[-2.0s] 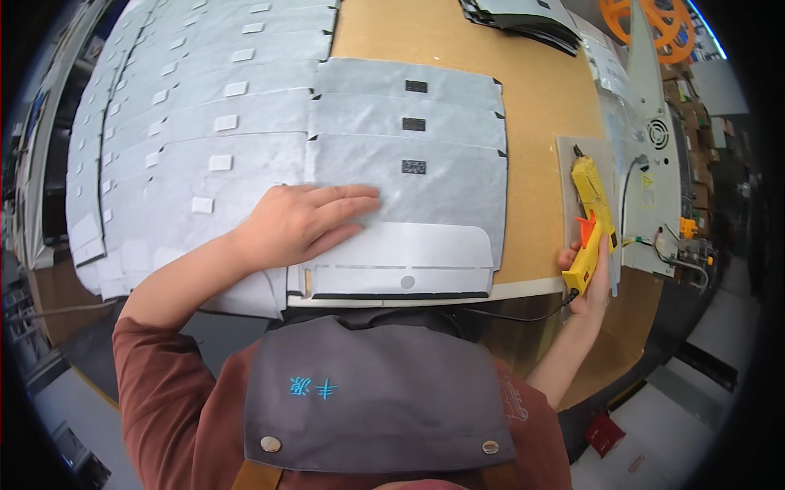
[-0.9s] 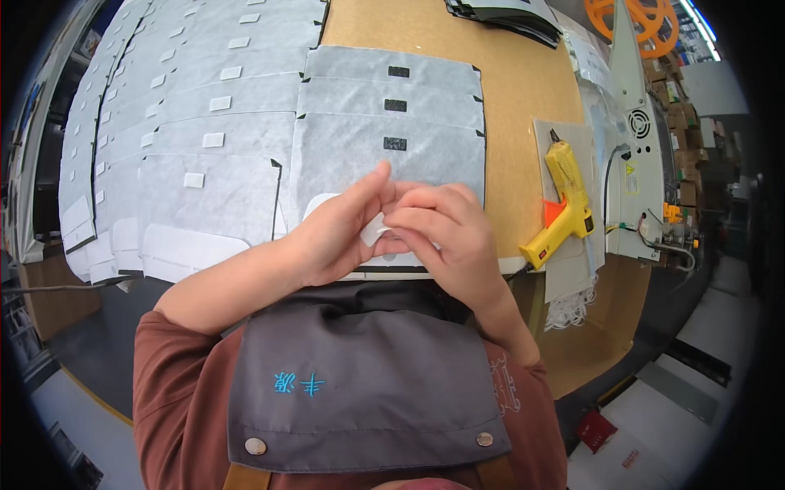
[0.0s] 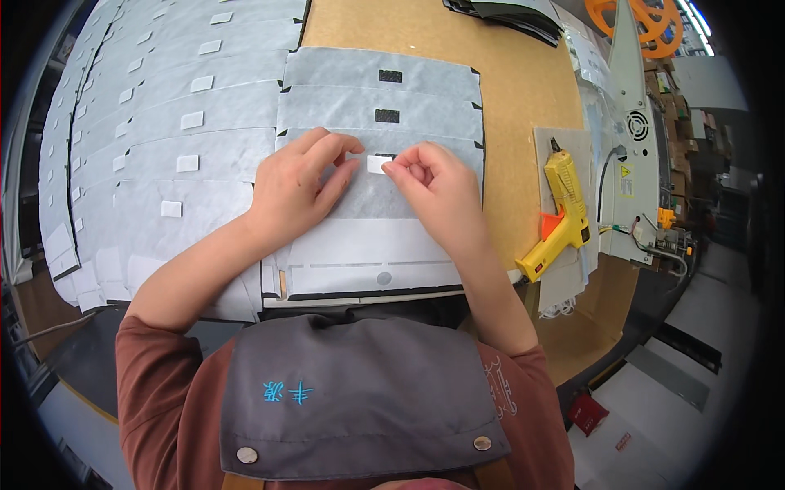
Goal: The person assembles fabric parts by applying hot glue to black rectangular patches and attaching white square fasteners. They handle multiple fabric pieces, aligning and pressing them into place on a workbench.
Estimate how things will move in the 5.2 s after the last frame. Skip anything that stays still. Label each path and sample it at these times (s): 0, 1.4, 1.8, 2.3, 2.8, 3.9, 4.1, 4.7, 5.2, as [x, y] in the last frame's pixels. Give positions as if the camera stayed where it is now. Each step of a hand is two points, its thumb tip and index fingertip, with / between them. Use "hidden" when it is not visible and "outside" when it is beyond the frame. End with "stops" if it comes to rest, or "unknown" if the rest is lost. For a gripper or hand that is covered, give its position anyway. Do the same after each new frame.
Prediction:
bunch of white fasteners: hidden hidden hidden hidden hidden hidden [594, 118] [614, 181] [358, 218]
left hand: [350, 166]/[357, 155] [351, 180]/[374, 164] [348, 178]/[368, 164] [339, 172]/[360, 146] [326, 171]/[343, 154] [324, 171]/[341, 151] [323, 165]/[340, 143] [375, 183]/[401, 200] [317, 185]/[371, 174]
right hand: [390, 171]/[406, 174] [385, 198]/[394, 158] [384, 204]/[388, 165] [598, 155]/[596, 157] [561, 99]/[567, 86] [572, 96]/[581, 82] [586, 108]/[589, 102] [612, 179]/[614, 167] [351, 242]/[345, 180]

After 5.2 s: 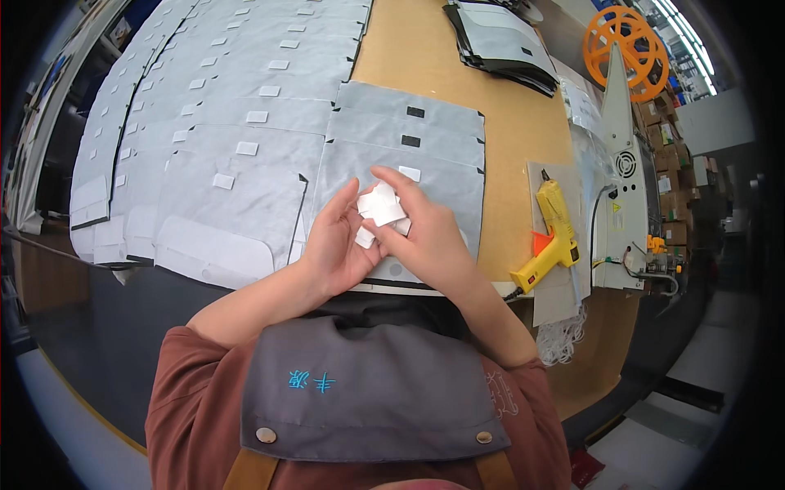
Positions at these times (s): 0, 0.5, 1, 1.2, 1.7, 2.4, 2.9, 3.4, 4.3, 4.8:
yellow hot glue gun: [558, 236] [558, 236] [558, 236] [558, 236] [557, 238] [719, 239] [686, 79] [683, 65] [537, 158] [550, 152]
bunch of white fasteners: [381, 209] [364, 206] [350, 217] [340, 215] hidden hidden hidden hidden [267, 225] hidden
left hand: [352, 180]/[394, 181] [342, 178]/[376, 166] [356, 187]/[368, 183] [340, 173]/[351, 195] [432, 222]/[396, 257] [389, 243]/[384, 257] [383, 292]/[394, 274] [389, 313]/[393, 292] [281, 231]/[289, 222] [160, 198]/[145, 203]
right hand: [374, 225]/[376, 175] [377, 227]/[382, 182] [444, 228]/[447, 213] [534, 244]/[543, 248] [534, 252]/[542, 260] [691, 277]/[695, 226] [699, 114]/[649, 38] [693, 91]/[635, 15] [538, 211]/[523, 171] [547, 198]/[528, 167]

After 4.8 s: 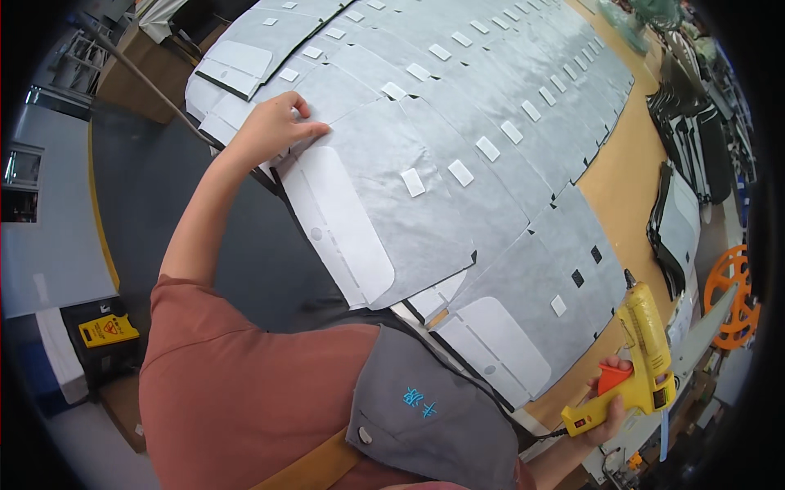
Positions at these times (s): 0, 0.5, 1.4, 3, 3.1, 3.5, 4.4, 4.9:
yellow hot glue gun: [646, 365] [643, 382] [644, 373] [613, 347] stops
grey fabric panel with black edging: [383, 202] [382, 201] [254, 76] [294, 61] stops
left hand: [327, 129]/[303, 118] [352, 133]/[332, 125] [207, 61]/[201, 56] [504, 270]/[533, 266] stops
right hand: [620, 400]/[626, 362] [615, 411]/[624, 377] [621, 400]/[630, 367] [584, 387]/[599, 351] [584, 387]/[598, 351] [582, 385]/[596, 349] stops

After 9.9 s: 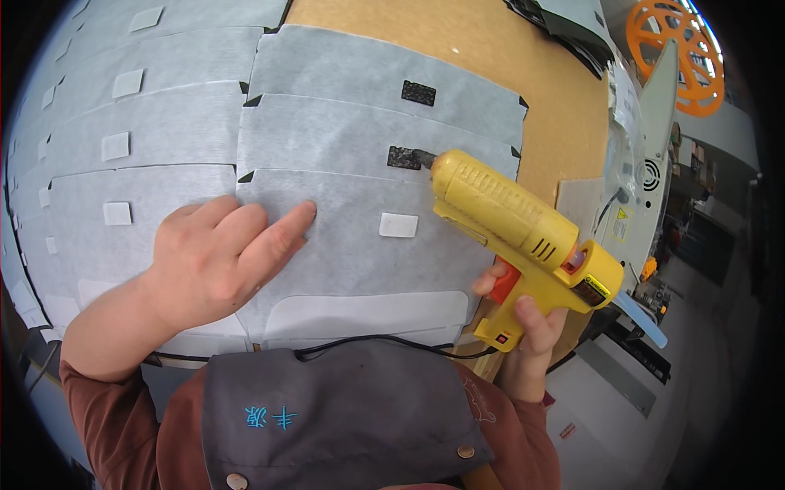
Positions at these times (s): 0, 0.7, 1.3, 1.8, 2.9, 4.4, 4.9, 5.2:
yellow hot glue gun: [534, 247] [535, 252] [535, 248] [530, 257] [531, 257] [535, 246] [589, 246] [577, 231]
right hand: [519, 301]/[520, 239] [521, 303]/[519, 243] [521, 302]/[518, 243] [515, 311]/[515, 250] [521, 305]/[518, 247] [538, 297]/[510, 254] [596, 263]/[581, 251] [583, 252]/[561, 243]

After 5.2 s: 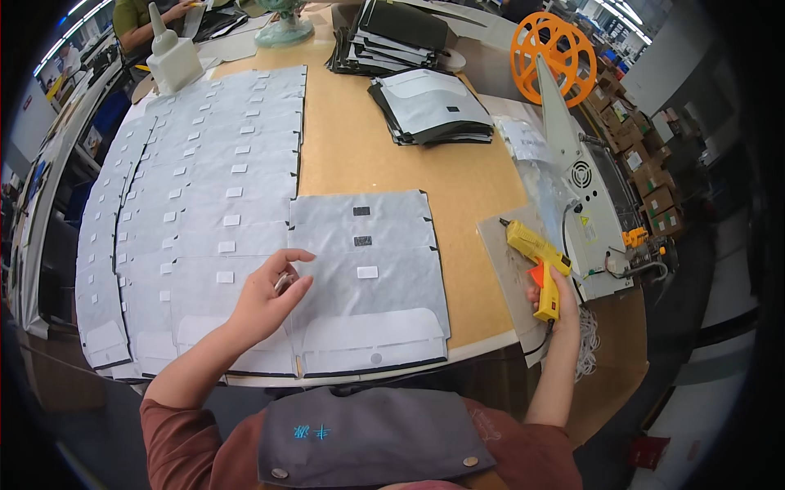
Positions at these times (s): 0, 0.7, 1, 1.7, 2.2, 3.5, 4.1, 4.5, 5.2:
bunch of white fasteners: [283, 282] [345, 342] [347, 341] [348, 334] [336, 323] hidden hidden hidden hidden
white square fastener: hidden hidden hidden [353, 338] [369, 322] [368, 241] stops
left hand: [308, 281]/[309, 258] [336, 295]/[380, 317] [342, 303]/[376, 311] [343, 303]/[372, 299] [362, 321]/[363, 334] [346, 255]/[361, 241] [347, 261]/[364, 246] [347, 257]/[362, 244] [349, 264]/[363, 242]
right hand: [554, 268]/[538, 275] [372, 344]/[382, 329] [362, 342]/[373, 333] [367, 340]/[374, 338] [386, 325]/[390, 320] [375, 242]/[387, 247] [380, 272]/[377, 248] [374, 269]/[374, 242] [383, 264]/[379, 242]

